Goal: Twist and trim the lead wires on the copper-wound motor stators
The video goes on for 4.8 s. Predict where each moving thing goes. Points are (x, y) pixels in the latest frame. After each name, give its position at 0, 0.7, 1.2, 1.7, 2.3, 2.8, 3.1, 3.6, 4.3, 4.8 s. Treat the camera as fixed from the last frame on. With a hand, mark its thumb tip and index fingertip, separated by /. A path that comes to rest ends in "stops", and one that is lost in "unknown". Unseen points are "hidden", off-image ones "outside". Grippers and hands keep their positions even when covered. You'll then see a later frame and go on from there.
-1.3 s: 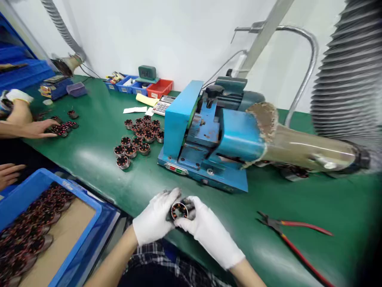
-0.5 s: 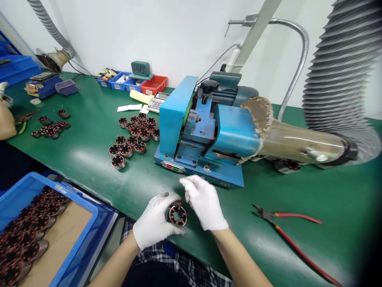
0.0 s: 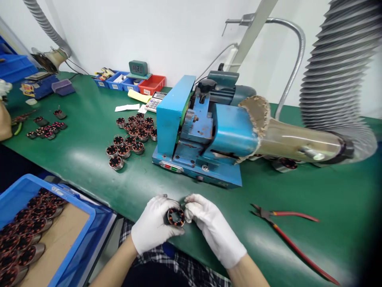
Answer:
copper-wound motor stator: (175, 217) (175, 217) (174, 218) (173, 221) (174, 218) (172, 223) (175, 229) (179, 222) (175, 224) (171, 217)
left hand: (181, 233)/(179, 211) (179, 232)/(179, 210) (177, 231)/(179, 212) (178, 231)/(183, 227) (175, 234)/(174, 210) (176, 244)/(177, 211) (179, 249)/(186, 242) (175, 234)/(174, 218) (173, 228)/(183, 219) (174, 230)/(177, 209)
right hand: (187, 204)/(187, 203) (190, 195)/(190, 213) (190, 211)/(197, 224) (193, 200)/(192, 210) (191, 204)/(191, 208) (185, 228)/(181, 228) (193, 229)/(193, 241) (196, 223)/(200, 239) (197, 219)/(195, 230) (186, 222)/(193, 233)

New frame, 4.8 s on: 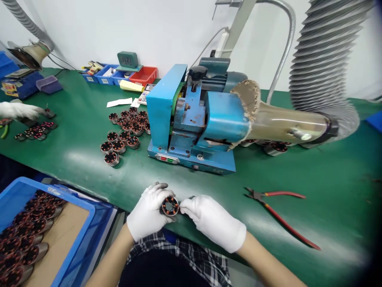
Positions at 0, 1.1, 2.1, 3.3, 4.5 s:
copper-wound motor stator: (169, 206) (166, 207) (170, 216) (169, 216) hidden
left hand: (173, 219)/(175, 199) (171, 220)/(172, 198) (172, 232)/(176, 203) (167, 224)/(176, 213) (189, 242)/(187, 195)
right hand: (184, 210)/(190, 219) (184, 216)/(178, 217) (188, 213)/(185, 225) (188, 210)/(189, 222) unknown

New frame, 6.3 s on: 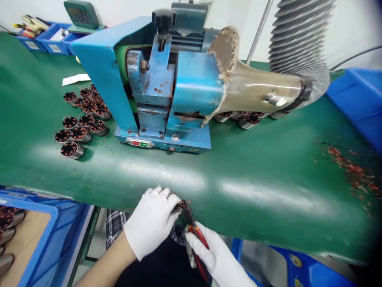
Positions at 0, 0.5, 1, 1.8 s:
copper-wound motor stator: (178, 206) (179, 207) (151, 189) (171, 199)
red-handled cutting pliers: (193, 227) (194, 228) (195, 221) (188, 220)
left hand: (176, 208)/(177, 207) (177, 209)/(178, 208) (146, 225)/(145, 191) (170, 198)/(173, 199)
right hand: (186, 232)/(187, 243) (187, 231)/(188, 238) (191, 232)/(183, 234) (181, 228)/(178, 234)

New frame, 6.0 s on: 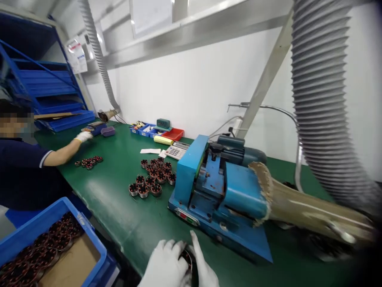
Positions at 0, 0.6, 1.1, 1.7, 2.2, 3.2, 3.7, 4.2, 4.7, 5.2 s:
copper-wound motor stator: (187, 261) (191, 273) (190, 277) (190, 278) hidden hidden (194, 284) (201, 276) outside outside
left hand: (187, 271)/(187, 263) outside/(166, 227) outside/(188, 246) outside/(189, 245) outside/(237, 268) outside outside/(202, 272) outside outside/(216, 281) outside
right hand: (187, 269)/(192, 230) (192, 260)/(189, 258) (306, 261)/(306, 269) (207, 280)/outside unknown

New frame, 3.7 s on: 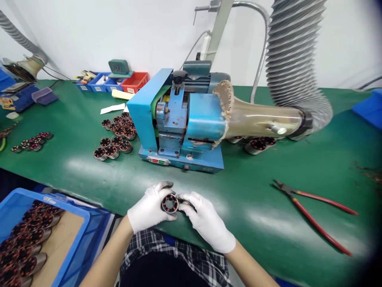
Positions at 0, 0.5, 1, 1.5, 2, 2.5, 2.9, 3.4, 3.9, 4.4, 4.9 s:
copper-wound motor stator: (169, 203) (169, 201) (176, 214) (174, 224) (173, 210) (162, 203) (177, 204) (173, 208) stops
left hand: (174, 222)/(175, 194) (176, 217)/(178, 209) (174, 220)/(179, 202) (171, 219)/(179, 206) (168, 208)/(179, 200) (168, 216)/(166, 195) (168, 220)/(156, 188) (179, 219)/(174, 185) (178, 217)/(175, 189) (179, 220)/(176, 192) (179, 223)/(174, 204)
right hand: (183, 203)/(177, 200) (185, 204)/(189, 217) (188, 207)/(200, 227) (188, 206)/(197, 226) (179, 200)/(184, 212) unknown

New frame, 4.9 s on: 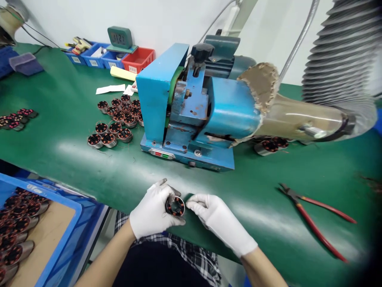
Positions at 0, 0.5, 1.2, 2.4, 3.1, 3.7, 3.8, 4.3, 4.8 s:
copper-wound motor stator: (175, 206) (172, 210) (184, 236) (176, 223) (168, 206) (165, 208) stops
left hand: (182, 223)/(177, 203) (177, 231)/(179, 200) (191, 265)/(192, 220) (176, 237)/(184, 213) (172, 215)/(173, 199) (170, 220)/(171, 199) (169, 221)/(171, 199) (170, 220)/(174, 201) (170, 220)/(174, 201)
right hand: (186, 201)/(190, 211) (188, 217)/(180, 208) (203, 233)/(204, 247) (198, 221)/(197, 234) (188, 200)/(190, 208) (185, 197)/(186, 196) (186, 203)/(183, 193) (183, 211)/(175, 207) (180, 206)/(174, 202)

